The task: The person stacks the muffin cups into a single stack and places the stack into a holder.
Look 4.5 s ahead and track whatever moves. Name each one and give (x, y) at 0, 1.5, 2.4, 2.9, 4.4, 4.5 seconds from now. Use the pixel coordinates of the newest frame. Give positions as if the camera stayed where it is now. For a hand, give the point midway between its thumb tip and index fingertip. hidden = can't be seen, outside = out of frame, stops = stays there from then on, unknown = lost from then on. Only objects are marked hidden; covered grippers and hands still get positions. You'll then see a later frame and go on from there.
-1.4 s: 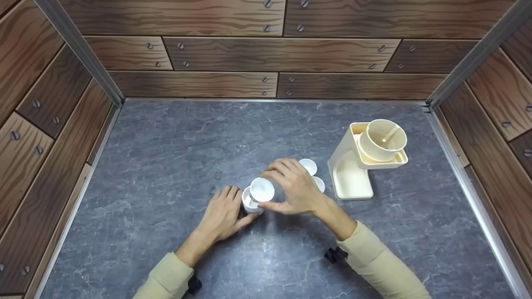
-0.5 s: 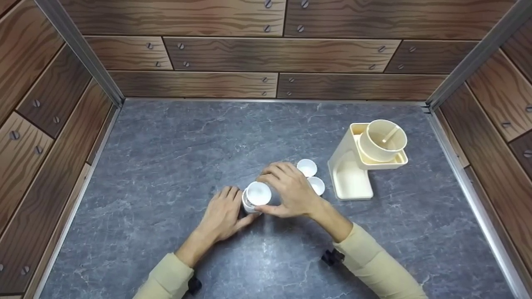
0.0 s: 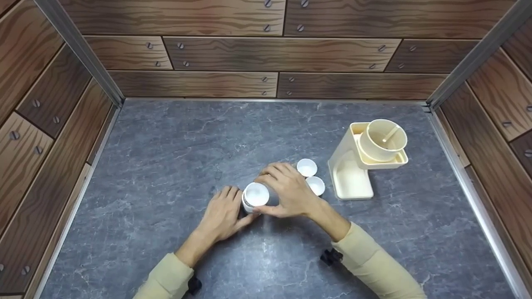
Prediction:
right hand: (263, 198) (261, 199) (260, 200) (268, 199) (310, 194) (312, 193)

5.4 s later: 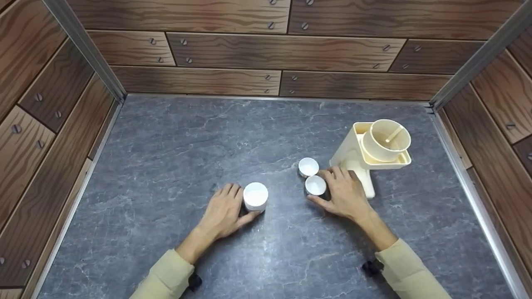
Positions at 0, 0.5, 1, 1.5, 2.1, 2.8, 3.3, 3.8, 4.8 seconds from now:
white muffin cup: (315, 186) (315, 186) (316, 187) (316, 186) (313, 187) (304, 184) (297, 184) (289, 188) (276, 191)
right hand: (320, 188) (321, 189) (321, 190) (322, 190) (319, 189) (311, 187) (303, 187) (295, 191) (282, 194)

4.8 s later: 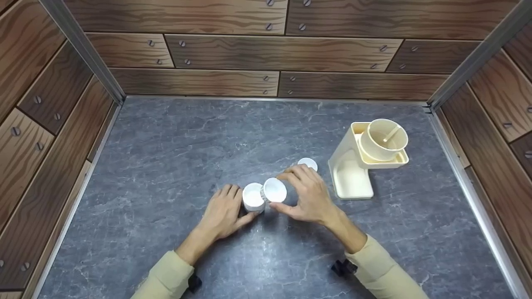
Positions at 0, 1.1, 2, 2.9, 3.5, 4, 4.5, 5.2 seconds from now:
white muffin cup: (274, 191) (263, 192) (257, 194) stops
right hand: (280, 194) (270, 194) (264, 197) (262, 198) (261, 198) (262, 198) (269, 197) (290, 186)

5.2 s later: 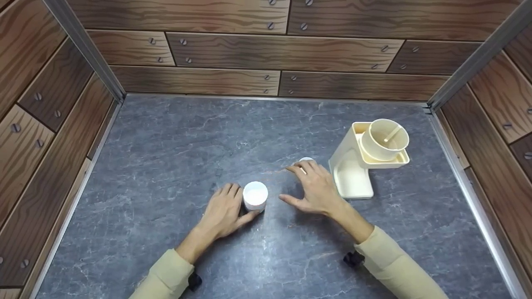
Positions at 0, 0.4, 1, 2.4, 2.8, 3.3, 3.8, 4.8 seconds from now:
white muffin cup: (306, 162) (306, 162) (306, 162) (307, 167) (307, 169) (306, 170) (305, 170) (298, 171)
right hand: (290, 185) (301, 176) (311, 170) (314, 171) (313, 172) (311, 174) (310, 174) (303, 176)

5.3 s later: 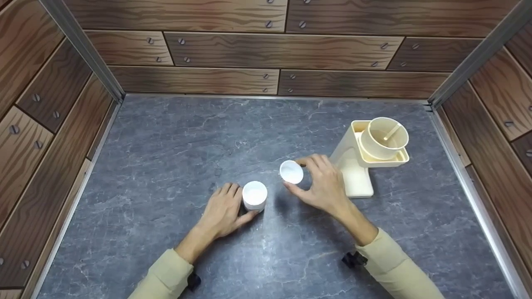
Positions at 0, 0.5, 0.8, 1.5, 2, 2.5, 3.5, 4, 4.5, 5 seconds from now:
white muffin cup: (291, 173) (284, 176) (278, 178) (266, 186) (261, 190) (258, 191) (255, 192) stops
right hand: (297, 177) (291, 180) (285, 182) (274, 190) (268, 193) (265, 194) (262, 196) stops

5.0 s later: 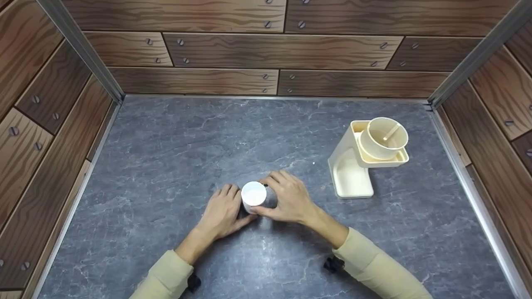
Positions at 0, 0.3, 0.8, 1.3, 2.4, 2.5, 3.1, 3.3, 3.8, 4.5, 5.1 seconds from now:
stack of white muffin cups: (254, 199) (254, 198) (260, 198) (274, 198) (320, 182) (327, 179) (355, 158) (366, 148) (387, 131) (401, 121) (400, 124)
white muffin cup: (254, 194) (255, 193) (261, 195) (276, 193) (324, 179) (330, 176) (361, 154) (373, 144) (395, 125) (408, 114) (405, 118)
left hand: (258, 206) (259, 206) (263, 207) (275, 206) (314, 191) (320, 188) (344, 168) (352, 158) (373, 141) (386, 135) (387, 138)
right hand: (263, 200) (264, 200) (269, 199) (284, 199) (329, 184) (336, 181) (366, 159) (377, 150) (399, 133) (411, 122) (409, 124)

